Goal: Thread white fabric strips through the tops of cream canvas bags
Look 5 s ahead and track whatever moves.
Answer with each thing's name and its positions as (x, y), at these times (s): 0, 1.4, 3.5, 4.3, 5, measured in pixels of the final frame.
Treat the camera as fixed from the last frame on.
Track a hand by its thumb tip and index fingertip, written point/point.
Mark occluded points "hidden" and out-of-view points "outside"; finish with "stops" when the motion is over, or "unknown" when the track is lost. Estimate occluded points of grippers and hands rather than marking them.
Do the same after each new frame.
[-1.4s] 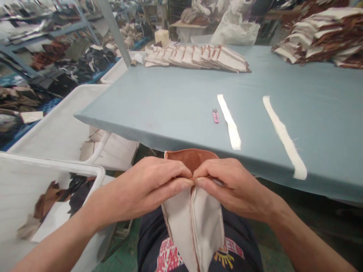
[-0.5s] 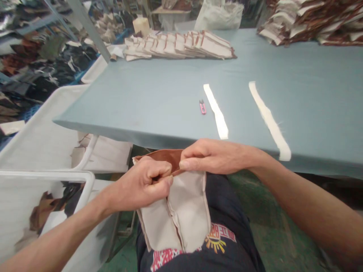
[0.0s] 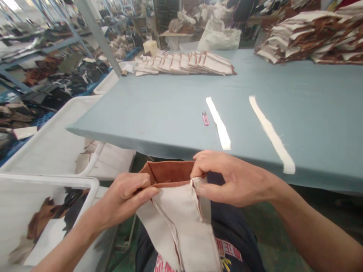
cream canvas bag with brown lining: (179, 215) (182, 222) (167, 210) (184, 219) (179, 196)
left hand: (155, 187)/(139, 201) (179, 187)/(174, 197) (187, 248)/(184, 265) (182, 204)/(180, 216) (169, 166)/(170, 181)
right hand: (195, 186)/(201, 191) (185, 191)/(197, 194) (199, 233)/(179, 234) (194, 205)/(195, 205) (175, 169)/(175, 164)

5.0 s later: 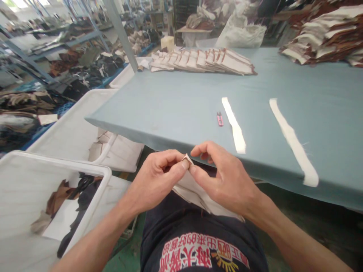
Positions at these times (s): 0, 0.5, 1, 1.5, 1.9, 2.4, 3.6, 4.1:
cream canvas bag with brown lining: (196, 193) (187, 191) (195, 199) (197, 190) (197, 182) hidden (213, 169) (213, 176)
left hand: (187, 162)/(187, 177) (185, 171)/(188, 182) (192, 176)/(182, 187) (193, 173)/(191, 188) (200, 174)/(200, 181) unknown
right hand: (192, 166)/(192, 160) (192, 183)/(192, 180) (191, 183)/(195, 186) (214, 192)/(198, 187) (203, 178)/(207, 185) (252, 145)/(249, 142) (229, 145)/(226, 150) (235, 136)/(233, 139)

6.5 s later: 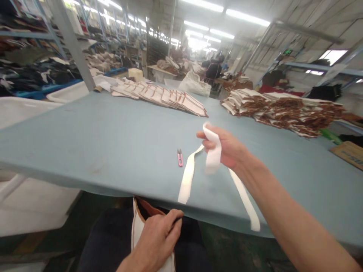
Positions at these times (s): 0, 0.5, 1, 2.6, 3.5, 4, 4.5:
cream canvas bag with brown lining: (142, 227) (128, 250) outside outside outside outside outside
thin white fabric strip: (214, 147) (210, 175) outside outside outside outside outside
left hand: (177, 219)/(184, 219) (166, 246)/(170, 245) (165, 231)/(166, 225) outside outside outside outside

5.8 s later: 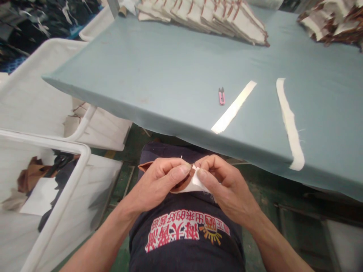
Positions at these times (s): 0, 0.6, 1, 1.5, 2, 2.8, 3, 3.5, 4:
cream canvas bag with brown lining: (184, 184) (189, 180) (185, 174) (183, 171) (189, 183) (193, 194) (191, 196) (194, 200) (197, 196)
thin white fabric strip: (197, 181) (196, 179) (195, 179) (201, 181) (214, 204) (209, 215) (208, 217) (210, 212) (209, 208)
left hand: (194, 166)/(180, 188) (191, 174)/(192, 182) (188, 173)/(193, 182) (190, 165)/(192, 179) (197, 186)/(193, 190) (190, 197)/(190, 200) (191, 196)/(189, 201) (190, 191)/(192, 201) (190, 186)/(189, 195)
right hand: (196, 170)/(200, 179) (198, 170)/(200, 177) (197, 169)/(198, 174) (192, 164)/(194, 166) (198, 173)/(192, 163) (197, 188)/(208, 194) (199, 187)/(205, 195) (199, 189)/(206, 198) (199, 183)/(204, 192)

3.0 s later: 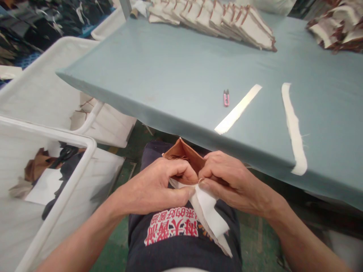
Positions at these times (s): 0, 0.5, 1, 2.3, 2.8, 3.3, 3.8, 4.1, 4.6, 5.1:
cream canvas bag with brown lining: (193, 189) (196, 193) (198, 190) (194, 197) stops
thin white fabric strip: (209, 209) (211, 205) (209, 202) (207, 201) (205, 200) (209, 201) (207, 201) (206, 202) (210, 202) (205, 201)
left hand: (192, 189)/(190, 194) (192, 184)/(194, 194) (192, 180)/(191, 188) (191, 183)/(190, 186) (188, 186)/(186, 185) (193, 182)/(184, 187) (197, 182)/(186, 186) (197, 178)/(181, 185) (197, 176)/(185, 187) (190, 180)/(189, 186)
right hand: (200, 181)/(206, 190) (201, 182)/(207, 192) (201, 177)/(205, 187) (198, 176)/(205, 185) (196, 189)/(203, 188) (198, 188)/(202, 186) (197, 187)/(203, 187) (197, 191)/(204, 188) (197, 192)/(206, 186) (198, 189)/(202, 187)

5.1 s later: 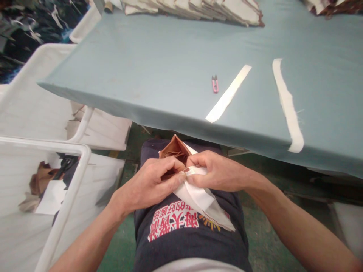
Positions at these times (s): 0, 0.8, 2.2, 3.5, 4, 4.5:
cream canvas bag with brown lining: (188, 190) (177, 184) (171, 187) (177, 181) (176, 183) (180, 180)
thin white fabric strip: (199, 192) (188, 187) (177, 197) (196, 190) (190, 194) (191, 190)
left hand: (182, 173)/(182, 179) (166, 168)/(164, 177) (159, 178)/(169, 177) (173, 172)/(174, 176) (172, 173)/(173, 178) (184, 160)/(167, 177)
right hand: (191, 181)/(195, 178) (183, 168)/(179, 165) (175, 169)/(190, 181) (191, 166)/(197, 179) (190, 172)/(187, 182) (188, 166)/(191, 181)

